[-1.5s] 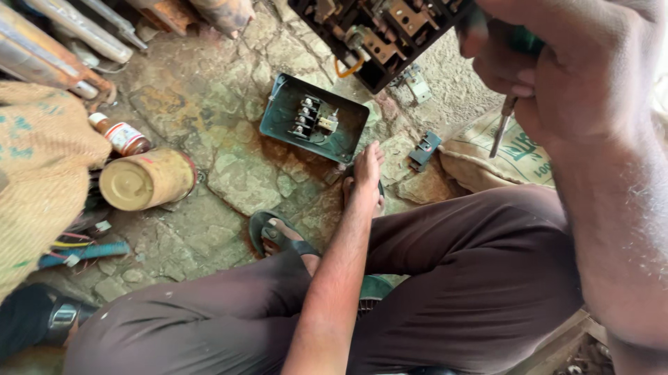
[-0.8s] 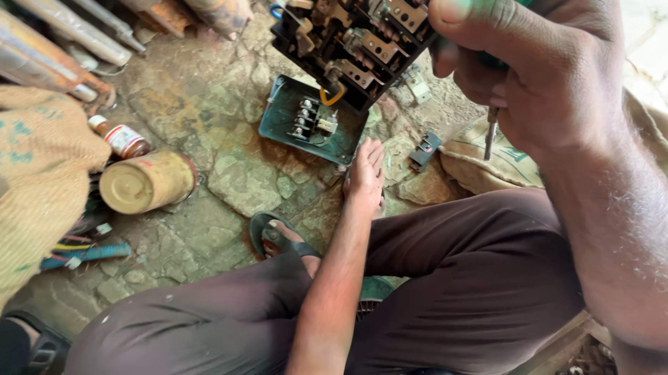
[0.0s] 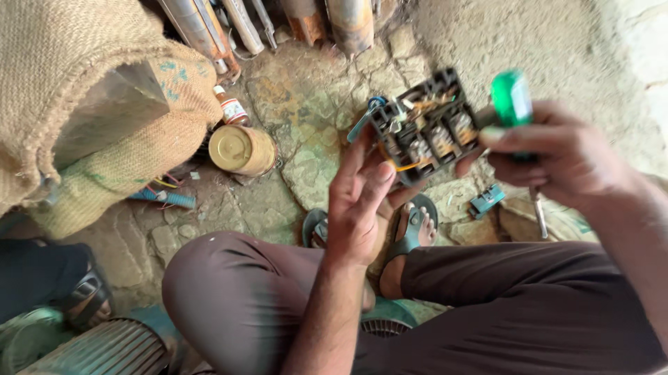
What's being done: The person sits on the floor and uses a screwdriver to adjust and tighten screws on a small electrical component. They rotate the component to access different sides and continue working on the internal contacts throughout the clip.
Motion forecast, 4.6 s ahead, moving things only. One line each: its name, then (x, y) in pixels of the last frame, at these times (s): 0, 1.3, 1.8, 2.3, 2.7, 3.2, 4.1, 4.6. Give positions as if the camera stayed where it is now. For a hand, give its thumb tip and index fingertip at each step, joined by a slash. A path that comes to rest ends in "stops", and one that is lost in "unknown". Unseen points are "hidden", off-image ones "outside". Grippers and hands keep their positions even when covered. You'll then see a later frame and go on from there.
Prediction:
black electrical contactor with blue and yellow wires: (426, 129) (359, 218) (373, 219) (377, 227) (379, 220) (361, 209) (367, 184) (405, 165)
green-handled screwdriver: (525, 156) (449, 292) (501, 261) (497, 251) (502, 241) (519, 189) (466, 144) (424, 139)
left hand: (383, 169)/(374, 119) (311, 187)/(404, 149) (333, 181)/(419, 166) (339, 180)/(437, 174) (341, 174)/(429, 172) (319, 177)/(400, 149) (340, 165)/(376, 120) (375, 175)/(380, 126)
right hand: (494, 133)/(482, 136) (412, 331)/(391, 305) (445, 284)/(436, 247) (437, 280)/(419, 232) (452, 268)/(432, 220) (496, 182)/(499, 140) (455, 211)/(448, 179) (423, 214)/(429, 174)

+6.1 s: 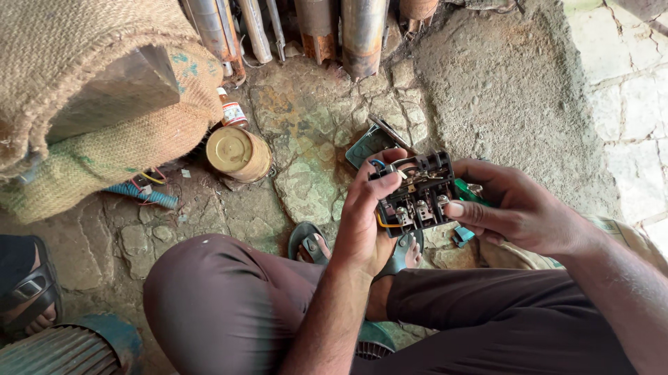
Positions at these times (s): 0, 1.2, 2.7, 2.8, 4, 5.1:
green-handled screwdriver: (438, 172) (450, 180) (454, 189) (454, 189) (454, 182) (455, 182)
left hand: (390, 178)/(399, 156) (373, 167)/(397, 158) (374, 166)/(393, 156) (372, 165)/(392, 157) (374, 175)/(396, 159) (372, 168)/(396, 157)
right hand: (448, 208)/(429, 189) (454, 200)/(430, 187) (456, 190)/(434, 188) (456, 192)/(433, 185) (456, 205)/(438, 193) (459, 200)/(440, 191)

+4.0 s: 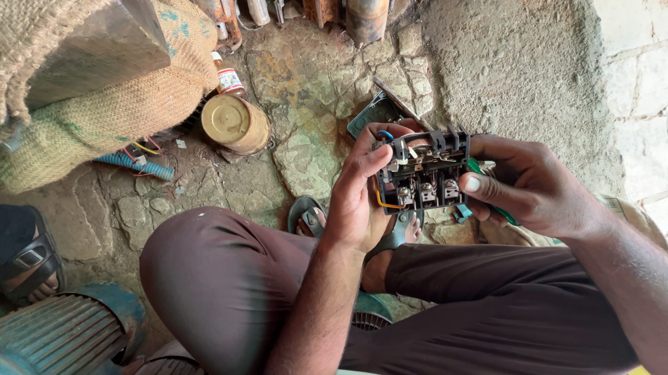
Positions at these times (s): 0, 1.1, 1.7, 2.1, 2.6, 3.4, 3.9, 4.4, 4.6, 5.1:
black electrical contactor with blue and yellow wires: (423, 172) (421, 170) (420, 173) (421, 173) (421, 172) (421, 167) (441, 137) (392, 163) (389, 170) (368, 166)
green-handled screwdriver: (464, 158) (465, 158) (465, 161) (466, 161) (466, 160) (465, 157) (485, 126) (424, 161) (427, 170) (458, 185)
left hand: (381, 148)/(404, 132) (378, 141)/(404, 130) (376, 148)/(403, 135) (375, 151)/(403, 135) (376, 145)/(404, 133) (378, 139)/(410, 124) (387, 147)/(391, 109) (374, 141)/(386, 100) (352, 143)/(396, 104) (321, 160)/(370, 95)
right hand: (466, 182)/(446, 170) (469, 177)/(448, 168) (465, 187)/(447, 169) (464, 187)/(444, 166) (466, 182)/(448, 170) (462, 176)/(445, 162) (480, 149)/(467, 134) (421, 214)/(413, 181) (442, 215)/(429, 193) (489, 220)/(480, 179)

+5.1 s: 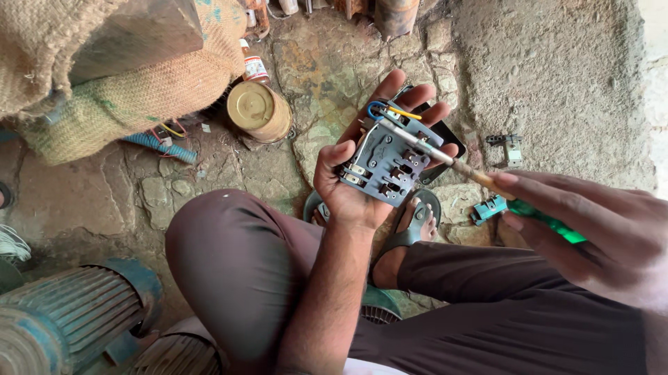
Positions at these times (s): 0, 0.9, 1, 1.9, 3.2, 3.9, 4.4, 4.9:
black electrical contactor with blue and yellow wires: (391, 156) (376, 150) (376, 150) (385, 150) (454, 178) (460, 179) (456, 176) (453, 175)
green-handled screwdriver: (482, 180) (480, 196) (490, 193) (478, 202) (505, 165) (501, 159) stops
left hand: (345, 148)/(398, 85) (329, 144)/(380, 79) (328, 144)/(380, 83) (350, 140)/(388, 79) (492, 208)/(428, 102) (493, 227)/(446, 108) (487, 219)/(439, 105) (481, 207)/(432, 102)
right hand: (512, 217)/(506, 175) (522, 230)/(513, 192) (530, 228)/(526, 185) (516, 235)/(506, 193) (521, 172)/(499, 157) (511, 167)/(496, 152) (510, 166)/(492, 151) (509, 173)/(489, 151)

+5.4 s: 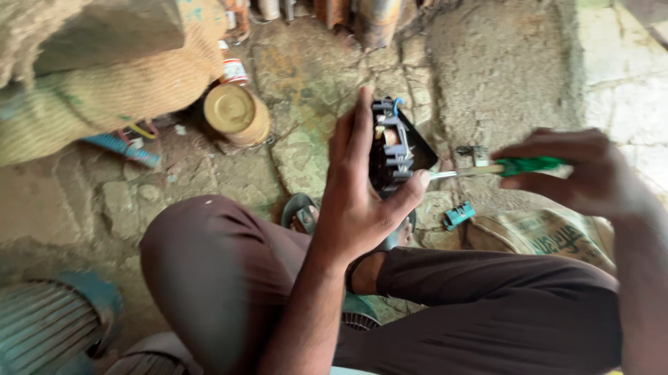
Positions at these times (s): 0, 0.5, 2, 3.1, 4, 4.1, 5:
black electrical contactor with blue and yellow wires: (390, 148) (376, 160) (331, 155) (319, 152) (357, 144) stops
green-handled screwdriver: (491, 169) (474, 223) (437, 236) (417, 231) (456, 216) stops
left hand: (426, 173)/(361, 100) (343, 152)/(377, 101) (294, 168)/(314, 102) (286, 166)/(299, 103) (326, 153)/(339, 92) stops
right hand: (509, 187)/(495, 158) (505, 259)/(503, 204) (469, 277)/(461, 223) (450, 277)/(450, 222) (485, 252)/(500, 213) (490, 244)/(499, 216) (486, 249)/(497, 213)

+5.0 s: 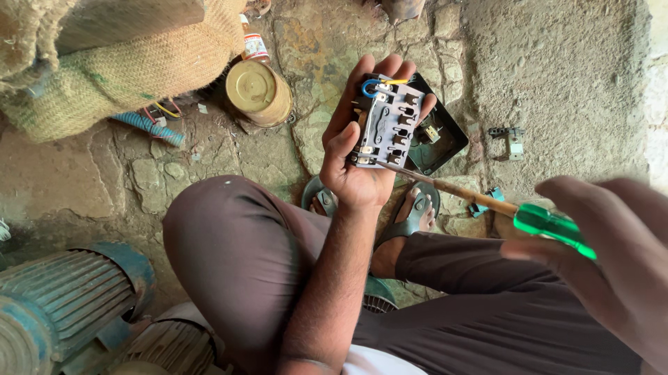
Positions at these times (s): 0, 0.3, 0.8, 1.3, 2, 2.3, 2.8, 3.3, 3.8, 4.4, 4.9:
black electrical contactor with blue and yellow wires: (387, 124) (392, 126) (394, 128) (392, 127) (391, 129) (391, 127) (392, 125) (414, 125) (422, 124) (453, 113) (458, 136)
green-handled screwdriver: (488, 203) (489, 204) (487, 207) (490, 205) (482, 206) (485, 205) (494, 203) (472, 208) (412, 178) (514, 70) (509, 68)
left hand: (351, 129)/(370, 66) (356, 132)/(373, 68) (333, 117)/(374, 71) (356, 124)/(371, 73) (354, 132)/(369, 73) (356, 130)/(370, 72) (352, 128)/(369, 68) (380, 121)/(389, 75) (378, 122)/(414, 98) (421, 117)/(411, 87) (424, 131)/(431, 106)
right hand: (520, 241)/(536, 203) (524, 252)/(549, 207) (521, 250)/(536, 203) (528, 254)/(537, 205) (505, 250)/(521, 191) (515, 242)/(527, 201) (526, 248)/(546, 203) (490, 205)/(496, 178) (441, 189)/(429, 144) (501, 136)/(497, 93) (504, 131)/(484, 104)

